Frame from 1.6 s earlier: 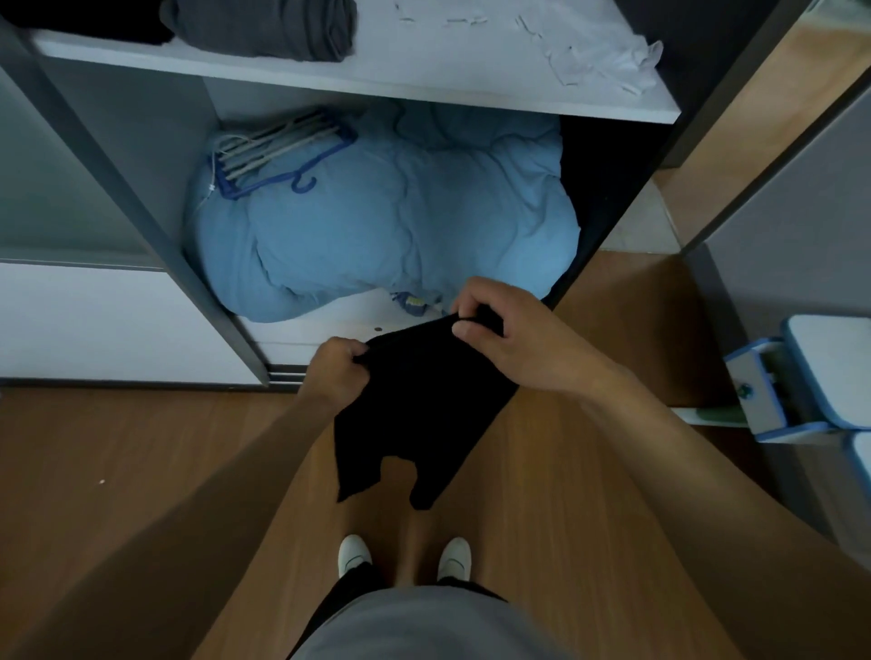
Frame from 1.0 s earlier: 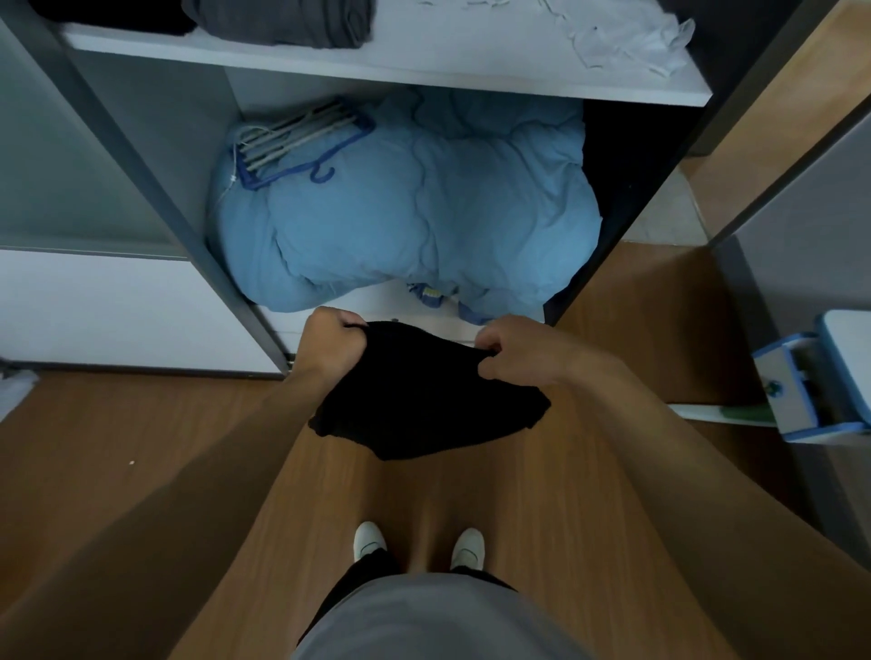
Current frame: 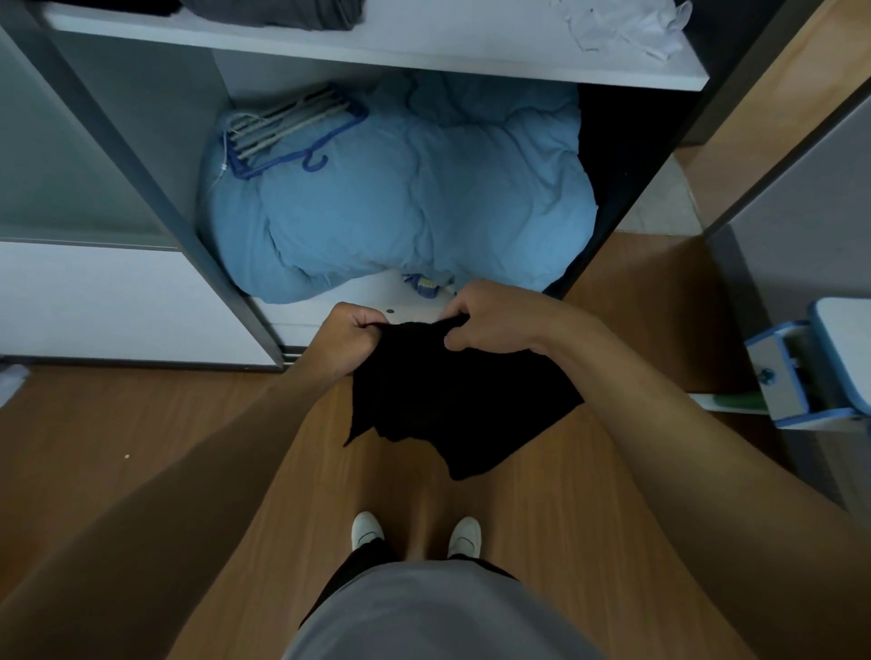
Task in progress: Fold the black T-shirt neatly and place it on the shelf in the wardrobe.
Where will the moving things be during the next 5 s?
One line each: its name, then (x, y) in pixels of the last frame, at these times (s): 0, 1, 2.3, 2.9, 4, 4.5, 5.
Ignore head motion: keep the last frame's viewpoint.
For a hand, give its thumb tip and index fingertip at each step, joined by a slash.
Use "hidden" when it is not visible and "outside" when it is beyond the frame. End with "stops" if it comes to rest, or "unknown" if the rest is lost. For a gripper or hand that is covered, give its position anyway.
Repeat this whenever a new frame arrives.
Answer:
black T-shirt: (456, 392) (438, 381) (451, 411) (432, 398) (444, 364) (438, 380) (415, 360)
left hand: (373, 335)/(389, 348) (371, 386)/(367, 393) (390, 348)/(394, 344) (405, 317)/(434, 325) (411, 325)/(415, 345) (399, 283)/(413, 302) (398, 268)/(419, 296)
right hand: (448, 340)/(443, 345) (472, 320)/(470, 336) (424, 357)/(449, 371) (417, 327)/(458, 347) (489, 302)/(479, 302) (483, 321)/(470, 322) (434, 338)/(438, 325)

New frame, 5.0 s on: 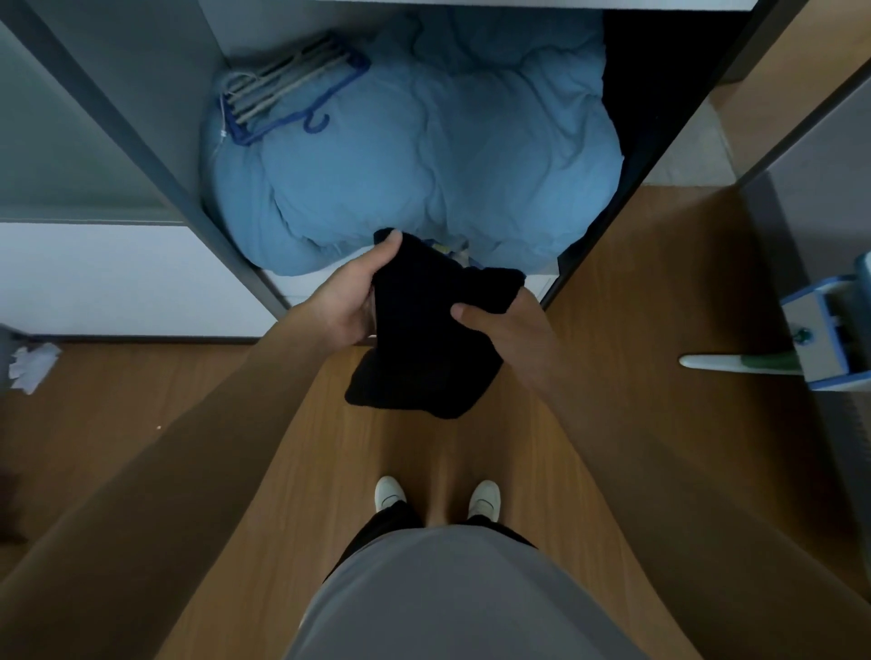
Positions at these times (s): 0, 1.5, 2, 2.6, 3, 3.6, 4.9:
black T-shirt: (429, 333) (449, 344) (441, 355) (444, 363) (466, 359) (433, 347) (450, 351)
left hand: (407, 236)/(431, 264) (402, 267)/(407, 287) (398, 289)/(395, 290) (398, 296)/(405, 299) (404, 354)/(419, 308) (396, 279)/(403, 285) (380, 269)/(383, 295)
right hand: (449, 310)/(453, 295) (527, 285)/(506, 294) (520, 306)/(527, 273) (479, 342)/(519, 352) (482, 321)/(521, 338) (522, 336)/(529, 333) (542, 294)/(524, 274)

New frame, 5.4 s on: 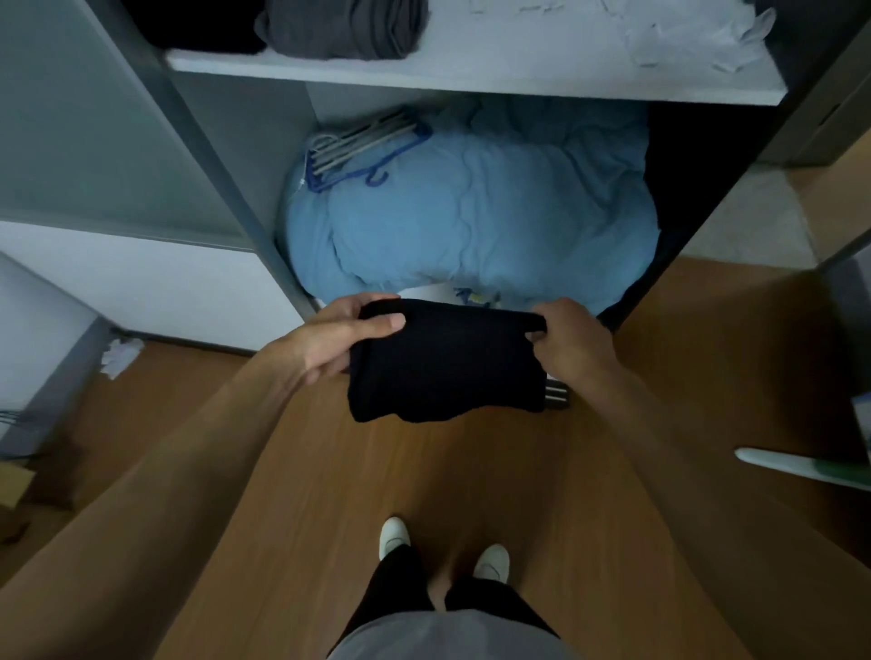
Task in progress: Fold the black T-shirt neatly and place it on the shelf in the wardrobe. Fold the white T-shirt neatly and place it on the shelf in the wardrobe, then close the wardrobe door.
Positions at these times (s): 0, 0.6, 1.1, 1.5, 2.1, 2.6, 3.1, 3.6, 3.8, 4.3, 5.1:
black T-shirt: (446, 358) (369, 201) (294, 79) outside outside outside outside outside stops
white T-shirt with black lettering: (674, 30) (674, 30) (674, 30) (674, 30) (674, 30) (674, 30) (674, 30) (674, 30) outside outside (406, 116)
left hand: (404, 326)/(405, 305) (291, 186)/(307, 171) (247, 102)/(285, 123) (257, 19)/(286, 32) outside outside outside outside (544, 4)/(554, 6) outside/(591, 13) (414, 185)/(409, 181)
right hand: (535, 328)/(533, 331) (453, 166)/(449, 155) (331, 5)/outside outside outside outside outside outside (649, 16)/(680, 25) (590, 62)/(616, 65) (506, 103)/(503, 93)

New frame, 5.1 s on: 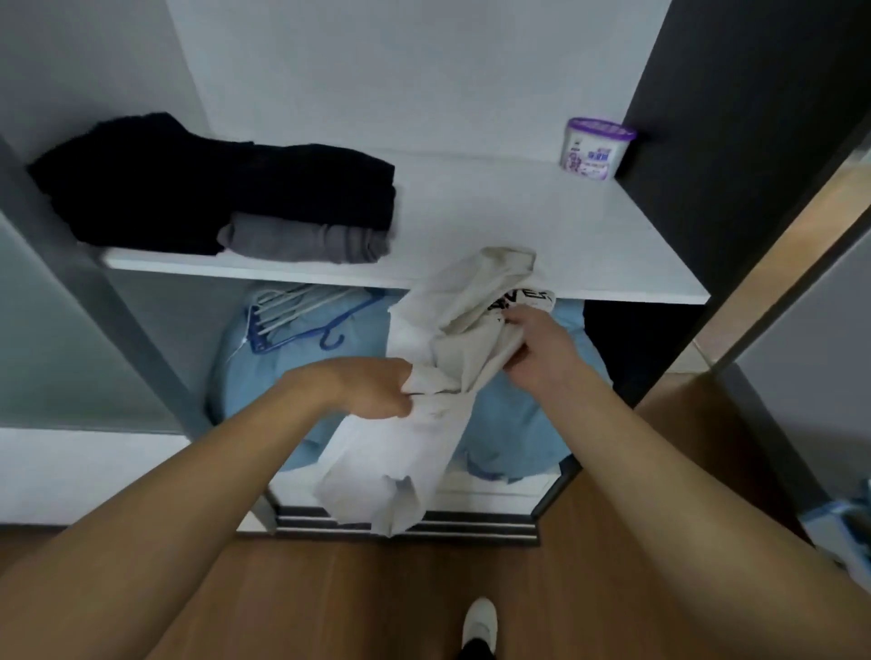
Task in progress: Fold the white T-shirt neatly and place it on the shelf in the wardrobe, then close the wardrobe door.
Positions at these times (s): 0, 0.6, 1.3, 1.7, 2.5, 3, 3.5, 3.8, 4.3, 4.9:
white T-shirt with black lettering: (429, 388) (443, 491) (447, 543) (424, 545) (455, 529) (458, 503) (472, 523) (464, 549) (475, 558) (479, 548)
left hand: (408, 405)/(404, 405) (367, 409)/(407, 417) (464, 459)/(497, 476) (455, 475)/(489, 490) (381, 460)/(410, 452) (349, 468)/(377, 461) (366, 465)/(381, 465) (360, 486)/(362, 495) (422, 514)/(426, 511) (402, 465)/(386, 490)
right hand: (493, 319)/(489, 310) (431, 456)/(417, 456) (523, 465)/(544, 408) (486, 504)/(470, 455) (547, 469)/(549, 488) (614, 445)/(589, 451) (611, 459)/(619, 476) (587, 491)/(607, 516) (631, 502)/(645, 532) (581, 535)/(600, 557)

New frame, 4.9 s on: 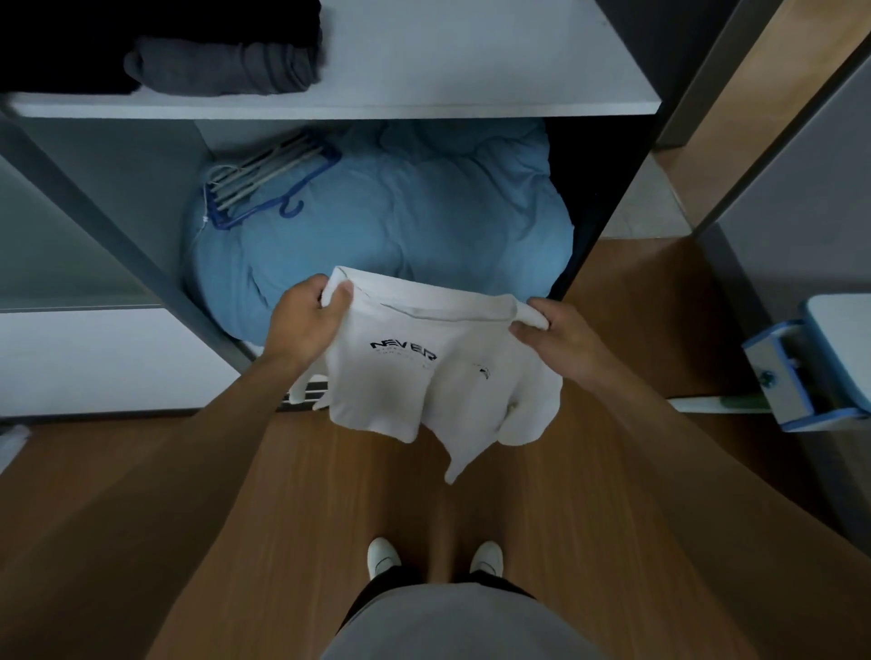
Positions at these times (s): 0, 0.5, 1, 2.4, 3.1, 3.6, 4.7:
white T-shirt with black lettering: (435, 365) (440, 372) (447, 411) (464, 406) (450, 393) (423, 410) (416, 377)
left hand: (346, 280)/(336, 307) (404, 302)/(406, 321) (447, 318)/(448, 341) (411, 353)/(425, 354) (413, 335)/(429, 339) (394, 392)/(406, 394) (338, 329)/(356, 328)
right hand: (509, 325)/(522, 338) (492, 322)/(490, 329) (451, 323)/(442, 340) (463, 324)/(487, 349) (492, 333)/(500, 345) (460, 342)/(445, 351) (502, 340)/(475, 344)

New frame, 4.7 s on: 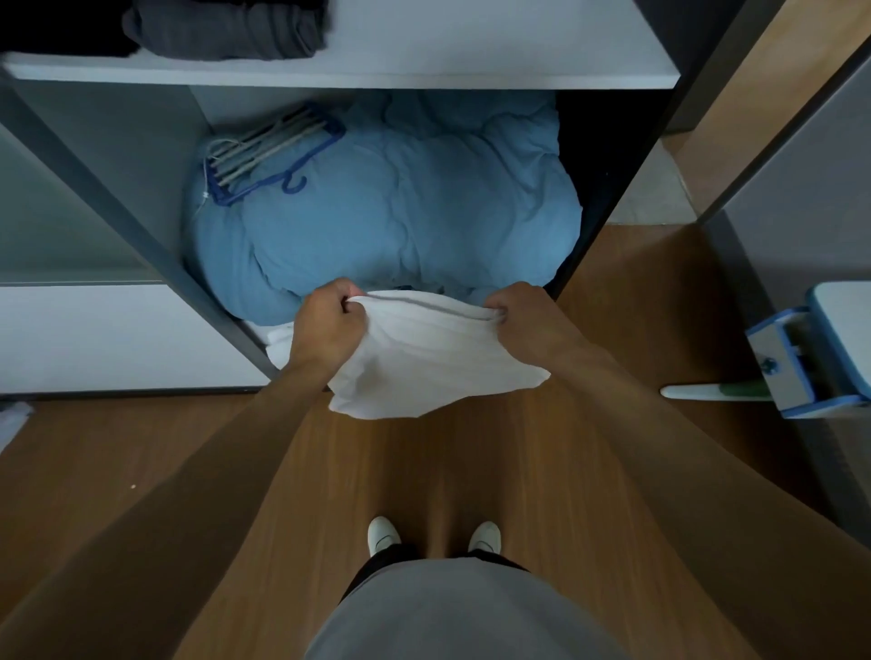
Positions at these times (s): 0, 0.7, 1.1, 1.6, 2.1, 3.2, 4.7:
white T-shirt with black lettering: (425, 354) (435, 393) (445, 400) (461, 400) (465, 406) (494, 386) (463, 395)
left hand: (346, 305)/(364, 304) (332, 348)/(337, 348) (344, 350)/(343, 362) (373, 332)/(390, 333) (414, 335)/(434, 336) (476, 374)/(473, 365) (429, 323)/(438, 329)
right hand: (512, 318)/(485, 322) (468, 344)/(486, 351) (494, 356)/(497, 360) (444, 366)/(452, 377) (442, 333)/(464, 348) (467, 298)/(493, 310) (511, 333)/(499, 327)

